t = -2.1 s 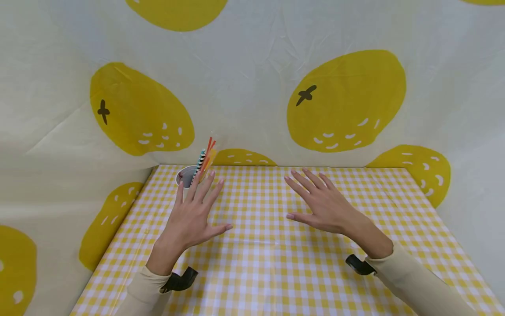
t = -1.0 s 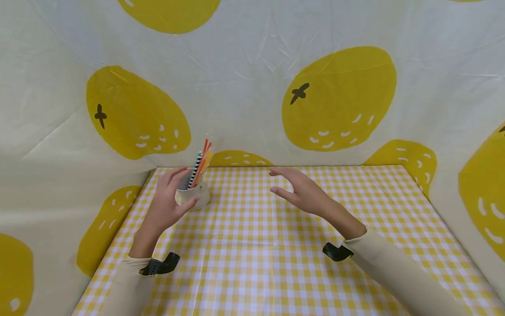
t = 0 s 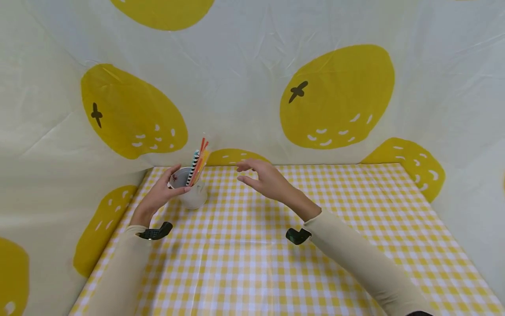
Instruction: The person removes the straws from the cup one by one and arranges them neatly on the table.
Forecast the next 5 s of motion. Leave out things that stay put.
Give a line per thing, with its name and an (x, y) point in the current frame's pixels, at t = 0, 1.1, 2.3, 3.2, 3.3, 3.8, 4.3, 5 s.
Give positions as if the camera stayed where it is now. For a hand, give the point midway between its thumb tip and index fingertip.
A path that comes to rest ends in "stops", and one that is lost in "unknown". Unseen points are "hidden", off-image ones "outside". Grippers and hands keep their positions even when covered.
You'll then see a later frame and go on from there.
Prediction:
green patterned straw: hidden hidden hidden (210, 153) (212, 151) (227, 152) (236, 165) (234, 178)
right hand: (241, 173) (210, 165) (208, 164) (218, 138) (220, 135) (233, 131) (240, 140) (235, 157)

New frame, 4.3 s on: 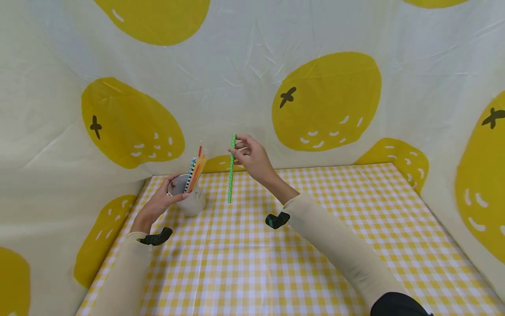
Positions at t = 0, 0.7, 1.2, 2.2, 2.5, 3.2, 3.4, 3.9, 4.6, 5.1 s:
green patterned straw: (232, 169) (231, 182) (224, 192) (211, 217) stops
right hand: (236, 144) (232, 161) (225, 173) (214, 196) (214, 198) (215, 205) (216, 204) (219, 198) (221, 191) (218, 185)

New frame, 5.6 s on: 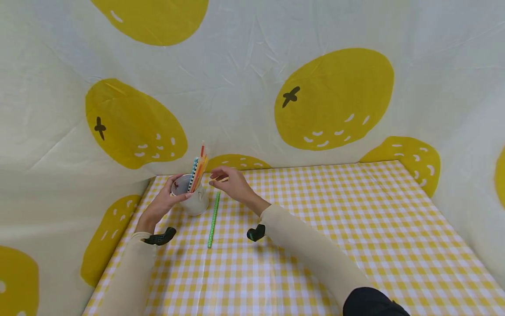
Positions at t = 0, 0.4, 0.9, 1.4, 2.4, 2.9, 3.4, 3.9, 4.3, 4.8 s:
red straw with white dots: hidden hidden hidden hidden hidden (203, 177) (208, 168) (215, 162) (221, 162) (224, 171)
right hand: (214, 179) (207, 176) (205, 177) (203, 179) (205, 175) (211, 168) (216, 160) (224, 152) (229, 150) (229, 155)

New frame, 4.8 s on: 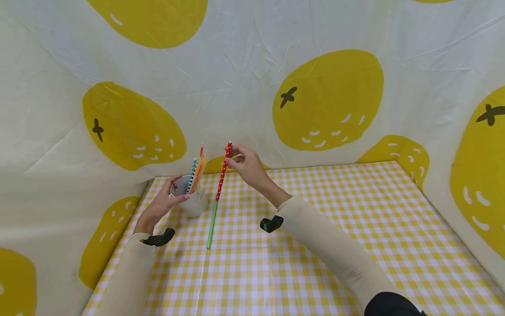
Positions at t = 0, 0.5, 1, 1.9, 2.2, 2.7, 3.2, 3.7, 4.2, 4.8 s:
red straw with white dots: (223, 171) (226, 180) (225, 186) (222, 208) (223, 214) (222, 220) stops
right hand: (228, 156) (230, 159) (228, 163) (223, 186) (224, 194) (225, 201) (226, 205) (226, 204) (228, 201) (225, 192)

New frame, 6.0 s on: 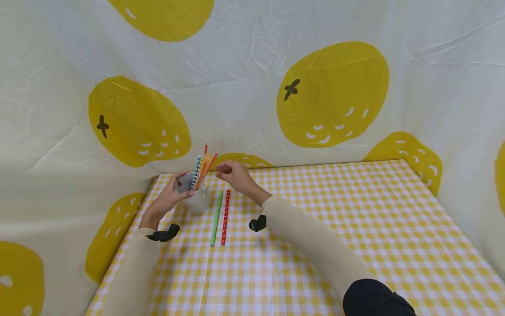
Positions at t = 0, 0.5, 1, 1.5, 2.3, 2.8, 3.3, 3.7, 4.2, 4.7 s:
blue and white straw: hidden hidden hidden hidden hidden (204, 170) (207, 166) (210, 163) (216, 159) (222, 157)
right hand: (220, 173) (214, 169) (207, 171) (206, 171) (209, 169) (212, 161) (215, 155) (219, 149) (224, 145) (232, 141)

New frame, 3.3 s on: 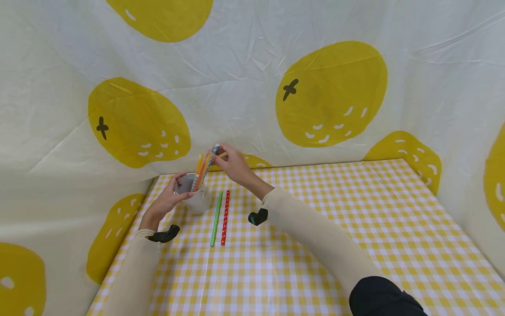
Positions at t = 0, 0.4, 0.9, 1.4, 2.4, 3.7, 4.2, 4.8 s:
blue and white straw: (207, 167) (210, 164) (215, 159) (221, 157) (237, 172) (236, 204) (235, 210) (234, 217)
right hand: (214, 155) (218, 149) (223, 145) (231, 141) (245, 146) (238, 181) (237, 190) (237, 197)

